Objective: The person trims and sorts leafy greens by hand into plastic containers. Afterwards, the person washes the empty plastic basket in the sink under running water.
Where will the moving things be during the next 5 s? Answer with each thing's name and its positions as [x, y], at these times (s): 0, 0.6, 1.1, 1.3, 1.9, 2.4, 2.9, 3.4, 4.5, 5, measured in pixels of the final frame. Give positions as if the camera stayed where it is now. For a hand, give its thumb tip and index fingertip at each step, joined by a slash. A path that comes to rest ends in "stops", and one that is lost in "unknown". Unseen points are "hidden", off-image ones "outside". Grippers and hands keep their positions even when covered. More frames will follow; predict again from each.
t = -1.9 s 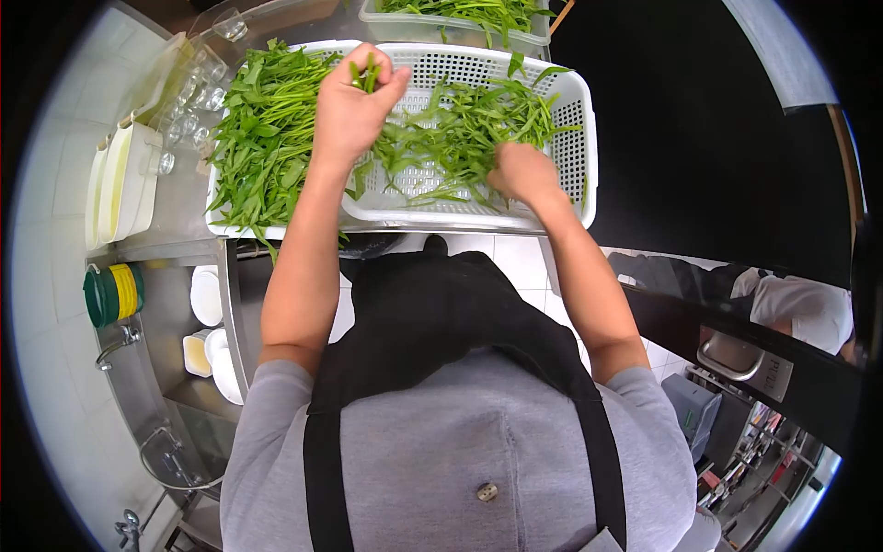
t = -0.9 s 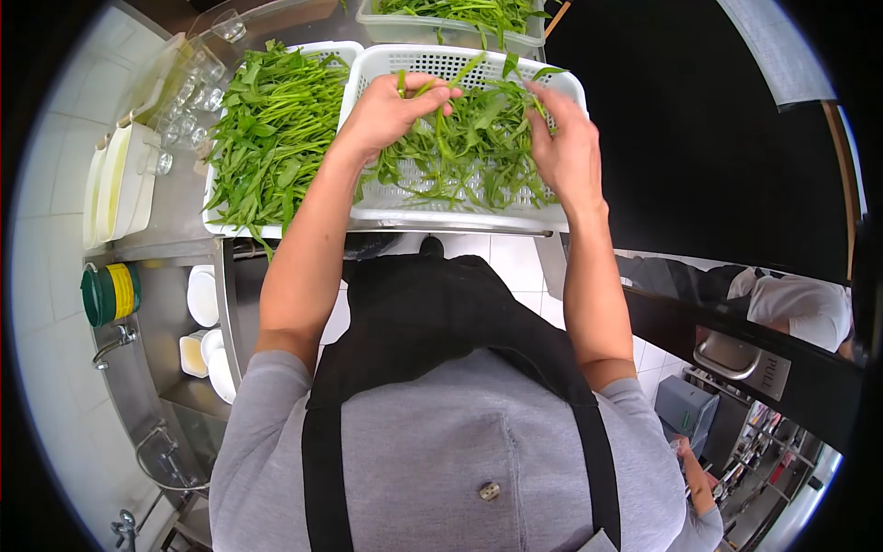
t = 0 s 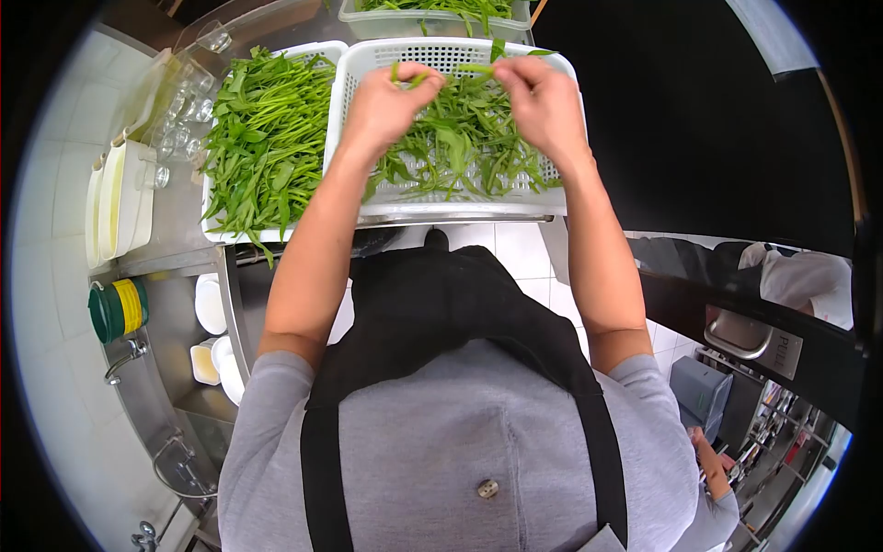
bunch of leafy green stems: [411, 103] [356, 107] [403, 127] [409, 118] [416, 101] [385, 111] [414, 163] [412, 148] [274, 122] hidden
left hand: [439, 79]/[437, 81] [361, 45]/[332, 71] [426, 109]/[421, 110] [429, 114]/[419, 111] [431, 84]/[432, 75] [398, 64]/[407, 70] [433, 159]/[434, 145] [442, 121]/[440, 118] [313, 74]/[313, 46] [446, 105]/[445, 115]
right hand: [502, 72]/[500, 66] [433, 148]/[435, 141] [421, 124]/[439, 124] [465, 86]/[467, 74] [459, 81]/[458, 75] [448, 176]/[470, 174] [464, 175]/[473, 166] [504, 103]/[502, 105] [484, 55]/[484, 65] [489, 85]/[496, 79]

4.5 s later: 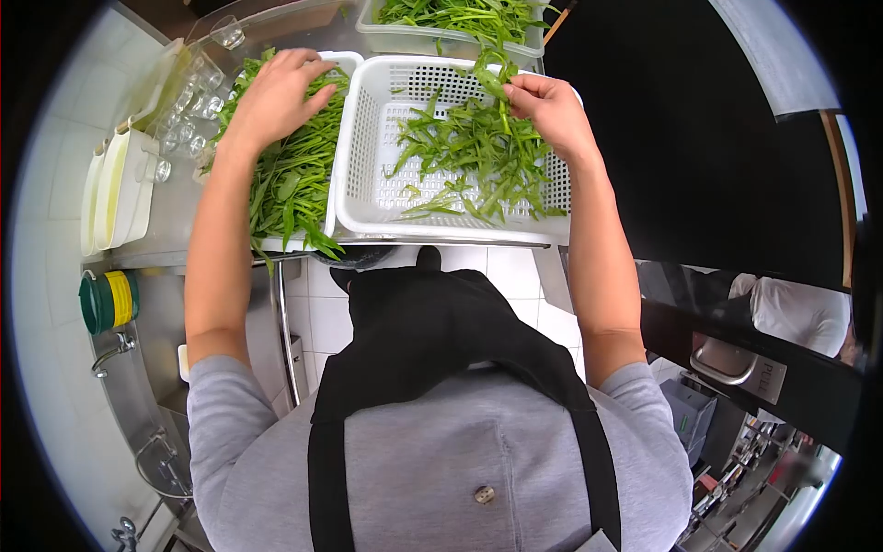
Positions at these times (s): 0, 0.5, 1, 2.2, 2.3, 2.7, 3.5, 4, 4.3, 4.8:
left hand: [331, 86]/[333, 57] [461, 131]/[458, 140] [437, 150]/[437, 130] [410, 133]/[413, 114] [454, 127]/[459, 106] [480, 127]/[487, 114] [268, 101]/[271, 86] [390, 111]/[401, 90] [401, 80]/[405, 80] [231, 110]/[224, 107]
right hand: [501, 84]/[499, 93] [501, 113]/[508, 106] [450, 140]/[449, 137] [512, 128]/[520, 126] [522, 127]/[529, 121] [515, 127]/[515, 116] [479, 132]/[486, 128] [471, 139]/[473, 136] [410, 90]/[415, 82] [450, 118]/[459, 113]

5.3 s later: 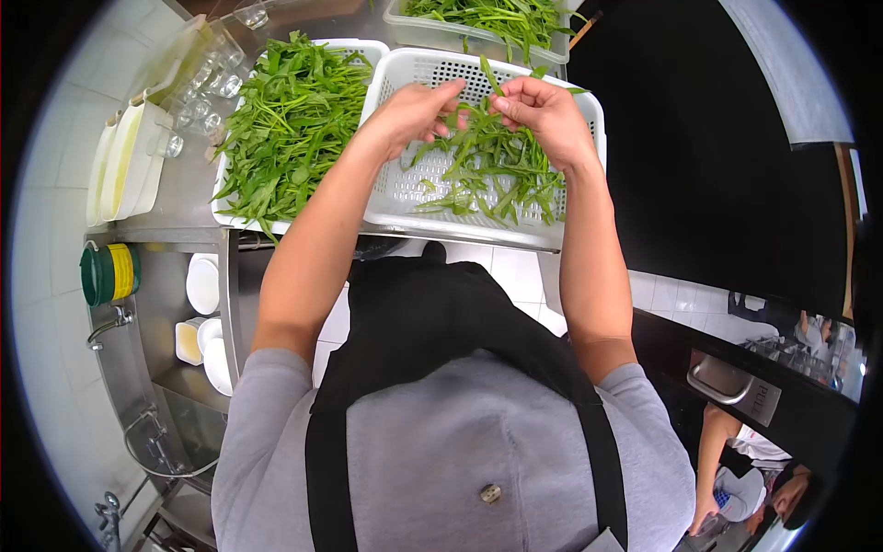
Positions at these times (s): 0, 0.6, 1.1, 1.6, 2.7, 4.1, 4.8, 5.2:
white perforated plastic basket: [483, 148] [483, 148] [483, 148] [483, 148] [483, 148] [483, 148] [477, 155] outside
pile of loose green leaf trimmings: [497, 157] [497, 157] [497, 157] [497, 157] [497, 157] [475, 168] [476, 180] outside
left hand: [459, 80]/[464, 105] [440, 67]/[439, 64] [270, 111]/[285, 91] [489, 109]/[479, 109] [258, 99]/[240, 139] [242, 189]/[233, 146] [416, 224]/[423, 212] [401, 72]/[360, 51]
right hand: [496, 96]/[494, 95] [513, 100]/[510, 91] [524, 97]/[519, 97] [479, 80]/[478, 81] [506, 129]/[540, 125] [508, 139]/[547, 129] [463, 214]/[426, 188] [426, 22]/outside

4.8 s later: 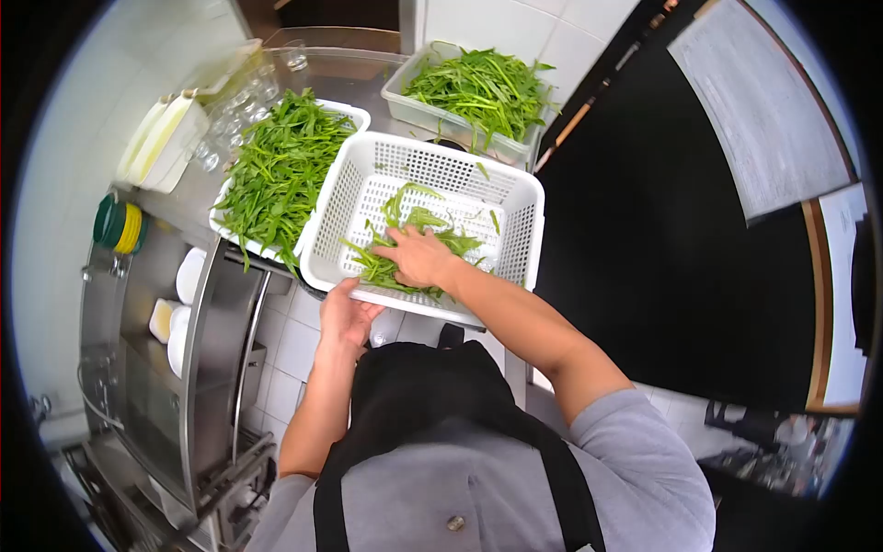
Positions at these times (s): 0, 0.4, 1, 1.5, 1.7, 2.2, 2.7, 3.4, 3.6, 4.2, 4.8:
white perforated plastic basket: [425, 228] [390, 73] outside [493, 30] [507, 28] outside outside [448, 3] outside outside outside
pile of loose green leaf trimmings: [414, 248] [377, 84] [472, 82] hidden hidden hidden hidden hidden hidden hidden hidden
left hand: [352, 273]/[364, 266] [314, 146]/[302, 126] [334, 2]/[327, 1] [412, 49]/[402, 7] [409, 35]/outside [338, 15]/[329, 16] [333, 19]/[334, 14] [368, 19]/[370, 17] [322, 26]/[326, 17] [356, 24]/[358, 18] [382, 23]/outside
right hand: [399, 277]/[373, 247] [367, 106]/[387, 37] [483, 85]/[493, 53] [567, 60]/[550, 66] [599, 63]/[576, 56] outside outside [366, 11]/[348, 0] [434, 67]/[422, 55] outside [450, 85]/[436, 62]

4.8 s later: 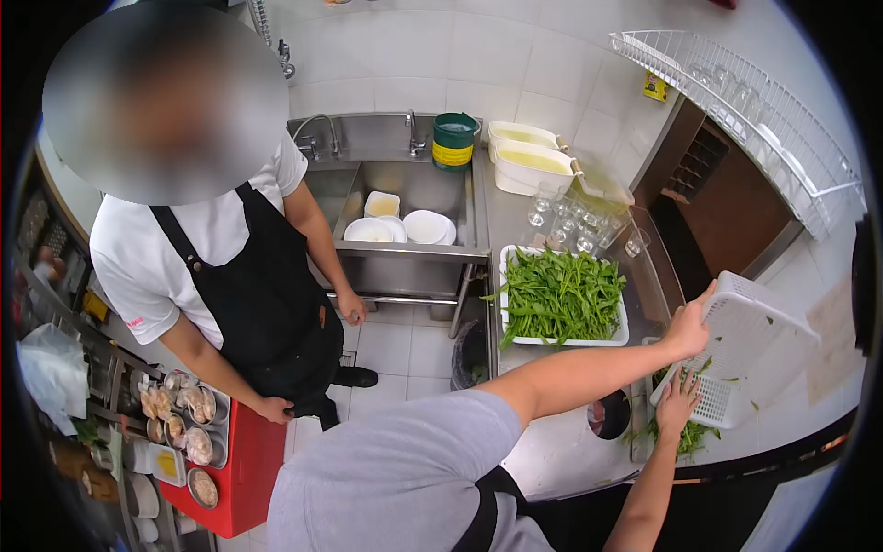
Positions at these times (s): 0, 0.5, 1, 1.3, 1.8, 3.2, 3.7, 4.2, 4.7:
white perforated plastic basket: [741, 345] [742, 320] [732, 330] [727, 325] [727, 337] [712, 260] [524, 174] [363, 164] [414, 205]
left hand: [701, 320]/[714, 275] [706, 286]/[714, 243] [701, 296]/[701, 285] [694, 294]/[696, 284] [696, 303]/[700, 294] [660, 275]/[664, 211] [467, 192]/[461, 176] [329, 193]/[322, 184] [385, 226]/[385, 229]
right hand: [674, 382]/[685, 362] [676, 411]/[681, 402] [696, 335]/[718, 343] [694, 348]/[702, 350] [681, 362]/[687, 355] [720, 415]/[724, 420] [707, 426]/[723, 417] [636, 270]/[644, 248] [423, 155]/[427, 145]

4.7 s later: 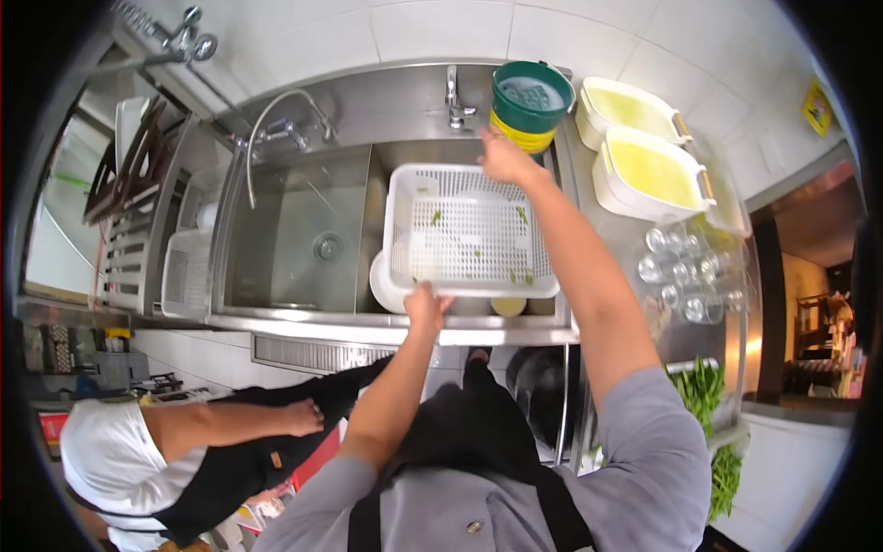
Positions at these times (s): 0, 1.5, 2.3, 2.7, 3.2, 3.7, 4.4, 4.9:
white perforated plastic basket: [469, 230] [451, 214] [429, 216] [448, 230] [452, 219] [458, 209] [394, 210] [391, 186]
left hand: [427, 278]/[427, 272] [408, 258]/[409, 251] [393, 163]/[394, 169] [440, 222]/[414, 193] [429, 187]/[409, 176] [429, 192]/[410, 188] [314, 233]/[331, 237] [334, 237]/[349, 228]
right hand: [481, 153]/[484, 128] [429, 130]/[423, 139] [464, 170]/[467, 165] [420, 155]/[424, 169] [425, 160]/[426, 174] [477, 153]/[467, 162] [548, 198]/[539, 199] [507, 187]/[499, 188]

